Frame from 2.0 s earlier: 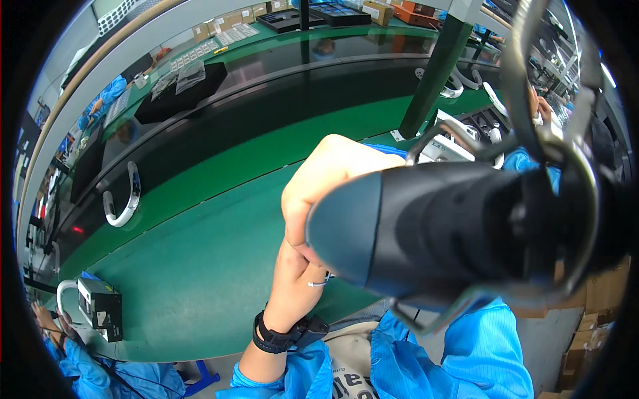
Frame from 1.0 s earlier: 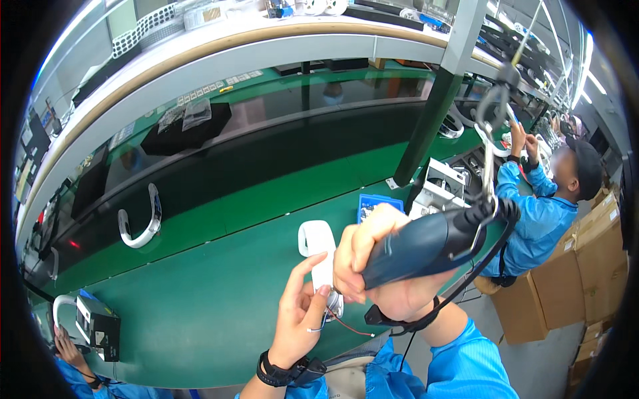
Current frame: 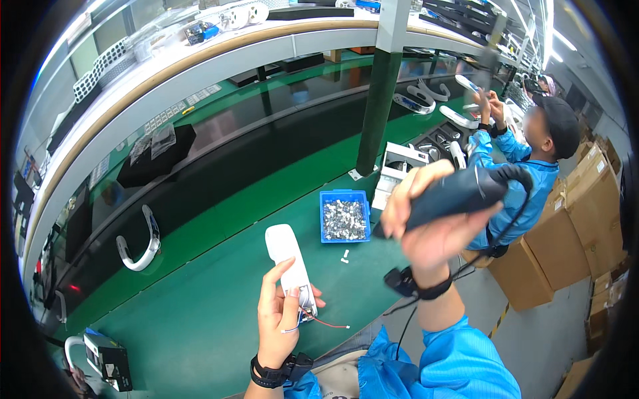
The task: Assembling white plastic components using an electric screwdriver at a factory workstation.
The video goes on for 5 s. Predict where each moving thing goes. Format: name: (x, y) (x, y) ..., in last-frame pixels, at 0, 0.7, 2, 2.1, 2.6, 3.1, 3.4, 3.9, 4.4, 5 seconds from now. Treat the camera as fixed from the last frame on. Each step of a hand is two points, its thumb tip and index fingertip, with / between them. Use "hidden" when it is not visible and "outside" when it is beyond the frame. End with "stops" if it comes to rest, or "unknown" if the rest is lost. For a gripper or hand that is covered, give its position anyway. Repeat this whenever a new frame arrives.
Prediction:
dark electric screwdriver: (444, 199) (419, 180) (393, 265) (381, 266) (361, 276) (306, 293) (283, 301) outside (465, 289) (401, 215)
white U-shaped housing with red wire: (289, 261) (294, 245) (231, 277) (229, 276) (215, 273) (221, 268) (225, 272) (184, 318) (166, 251) (166, 250)
left hand: (296, 287)/(291, 260) (307, 294)/(295, 263) (316, 292)/(306, 261) (317, 293)/(307, 260) (315, 293)/(303, 261) (325, 295)/(313, 262) (327, 295)/(315, 262) (245, 294)/(268, 298) (177, 281)/(174, 285) (165, 271)/(161, 261)
right hand: (507, 208)/(417, 187) (459, 172)/(412, 175) (489, 268)/(384, 255) (476, 270)/(372, 257) (475, 279)/(345, 266) (424, 293)/(330, 273) (431, 292)/(327, 266) (488, 269)/(401, 257) (448, 246)/(393, 237) (371, 255)/(374, 236)

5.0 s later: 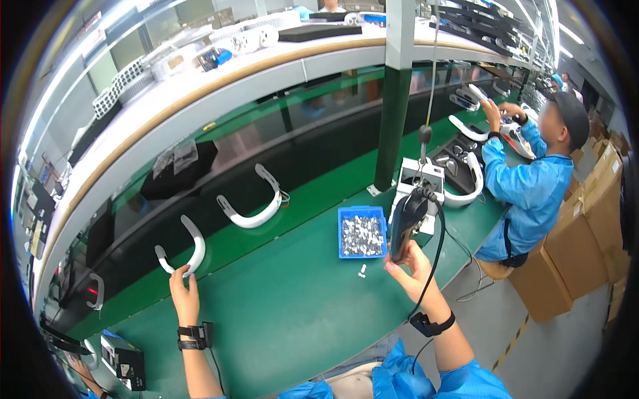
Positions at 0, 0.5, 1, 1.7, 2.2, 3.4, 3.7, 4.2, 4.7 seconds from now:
dark electric screwdriver: (406, 221) (354, 227) stops
white U-shaped housing with red wire: (195, 257) (207, 232) stops
small metal clip: (361, 274) (361, 277) (328, 284) (282, 292) (285, 294) (275, 303) (272, 305) (265, 308) (260, 312)
left hand: (191, 278)/(188, 268) (306, 304)/(309, 296) (335, 309)/(338, 301) (279, 294)/(283, 298) (281, 297)/(283, 299) (273, 302)/(275, 305) (269, 304)/(271, 307) (262, 309)/(265, 310) (258, 314)/(260, 315)
right hand: (389, 263)/(392, 246) (371, 288)/(367, 277) (358, 292)/(361, 289) (283, 292)/(284, 295) (288, 295)/(287, 297) (280, 301)/(278, 302) (275, 303)/(275, 304) (267, 307)/(268, 307) (261, 311)/(262, 312)

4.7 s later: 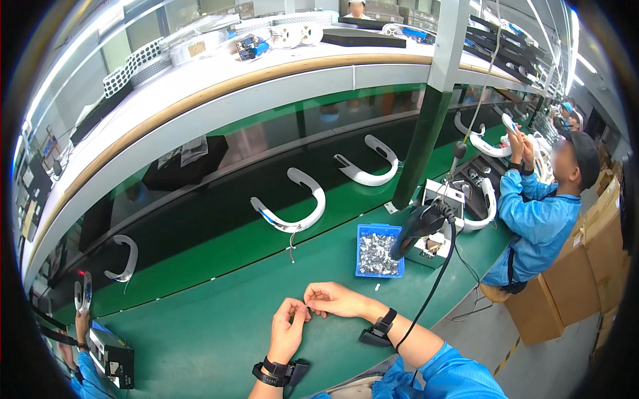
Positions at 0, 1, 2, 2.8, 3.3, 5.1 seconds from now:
small metal clip: (307, 305) (300, 311) (296, 311) (294, 314) (293, 314) (295, 308)
left hand: (303, 307)/(305, 309) (297, 313)/(298, 315) (294, 313)/(295, 315) (291, 313)/(292, 316) (289, 314)/(290, 316) (292, 309)/(294, 312)

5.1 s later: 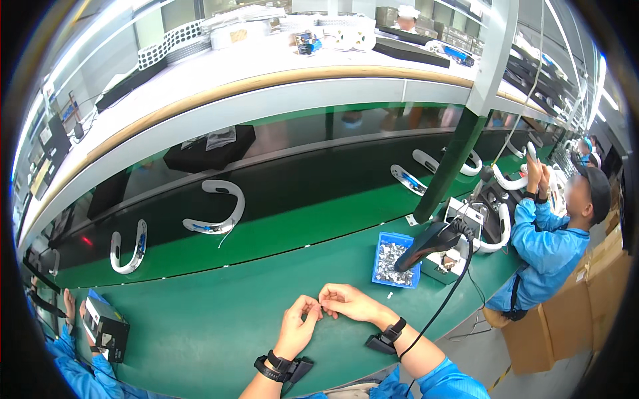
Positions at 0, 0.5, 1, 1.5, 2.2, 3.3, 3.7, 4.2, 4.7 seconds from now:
white U-shaped housing with blue wire: (233, 216) (233, 216) (233, 216) (233, 216) (233, 216) (308, 195) (292, 261) (285, 335) (286, 338)
small metal clip: (321, 304) (321, 303) (322, 303) (322, 304) (325, 303) (314, 291) (329, 287) (324, 327) (316, 325)
right hand: (322, 303)/(322, 305) (323, 302)/(322, 304) (323, 302)/(323, 304) (323, 303)/(323, 305) (326, 302)/(325, 303) (318, 291)/(317, 292) (333, 286)/(332, 289) (331, 328)/(329, 327) (319, 327)/(329, 329)

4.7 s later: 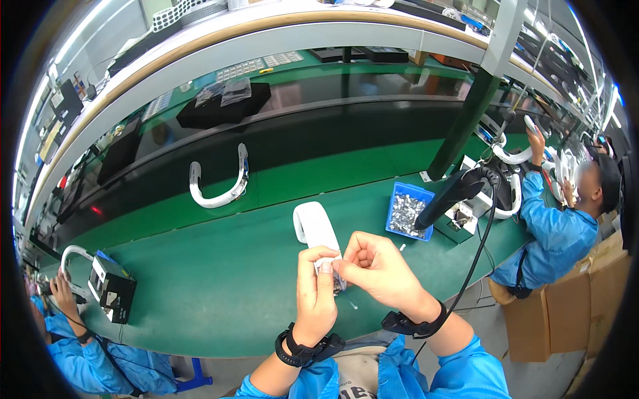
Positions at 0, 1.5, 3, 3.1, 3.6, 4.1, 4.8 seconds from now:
dark electric screwdriver: (449, 196) (494, 192) (489, 175) (480, 175) (458, 174) (450, 174) (502, 189)
white U-shaped housing with blue wire: (318, 232) (404, 207) (454, 201) (446, 202) (448, 195) (467, 185) (462, 203)
left hand: (326, 264)/(332, 253) (330, 256)/(331, 245) (365, 250)/(371, 241) (364, 249)/(370, 240) (364, 248)/(369, 241) (369, 245)/(371, 244) (362, 252)/(367, 242)
right hand: (335, 265)/(344, 268) (502, 188)/(489, 172) (540, 190)/(431, 168) (529, 186)/(418, 172) (501, 179)/(394, 171) (484, 187)/(383, 196) (522, 195)/(487, 179)

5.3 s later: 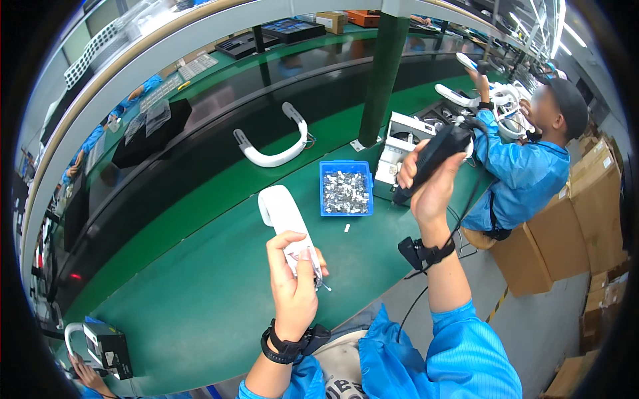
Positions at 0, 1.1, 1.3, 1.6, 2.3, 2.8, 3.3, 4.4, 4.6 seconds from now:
dark electric screwdriver: (431, 162) (398, 186) (391, 188) (384, 204) (353, 208) (438, 201) (415, 200) (376, 156) (369, 146)
white U-shaped housing with blue wire: (286, 219) (289, 210) (288, 210) (287, 208) (283, 204) (275, 230) (233, 186) stops
left hand: (306, 250)/(300, 238) (313, 246)/(312, 235) (313, 246)/(312, 239) (314, 248)/(307, 234) (320, 249)/(300, 233) (289, 256)/(263, 220) (227, 208)/(222, 216) (263, 245)/(270, 242) (265, 246)/(271, 243)
right hand: (469, 155)/(416, 149) (475, 197)/(349, 183) (469, 199)/(339, 190) (460, 227)/(312, 211) (429, 227)/(292, 213) (503, 215)/(410, 191) (433, 209)/(395, 193) (351, 204)/(355, 187) (352, 202)/(351, 192)

